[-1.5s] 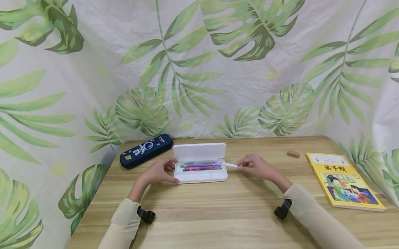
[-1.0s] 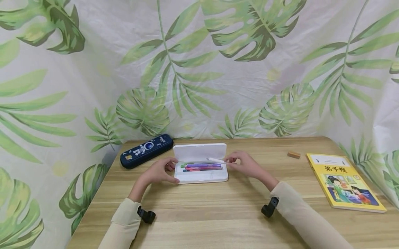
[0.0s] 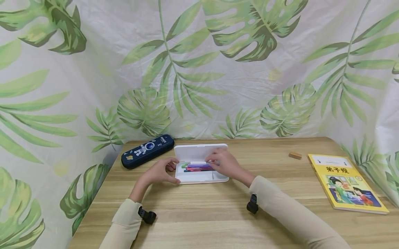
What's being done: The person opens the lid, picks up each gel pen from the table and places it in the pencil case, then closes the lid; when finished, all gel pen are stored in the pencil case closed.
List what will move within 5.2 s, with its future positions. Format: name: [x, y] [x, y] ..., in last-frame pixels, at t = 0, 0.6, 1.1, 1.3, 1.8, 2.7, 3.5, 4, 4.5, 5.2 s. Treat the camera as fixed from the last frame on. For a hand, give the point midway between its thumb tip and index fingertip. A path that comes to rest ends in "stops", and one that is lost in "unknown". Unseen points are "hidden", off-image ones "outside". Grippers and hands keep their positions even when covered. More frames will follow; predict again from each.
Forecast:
right hand: [200, 162] [200, 161] [200, 162] [200, 162] [200, 162] [199, 162] [217, 144] [219, 141] [216, 143] [216, 149]

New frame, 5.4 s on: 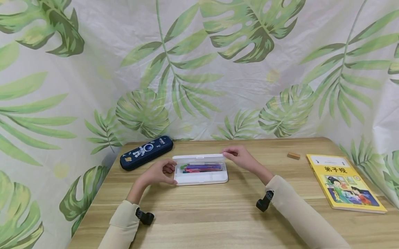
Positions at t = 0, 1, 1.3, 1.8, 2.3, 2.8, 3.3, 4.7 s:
right hand: [215, 153] [214, 165] [213, 168] [213, 172] [214, 174] [214, 175] [214, 176] [196, 174]

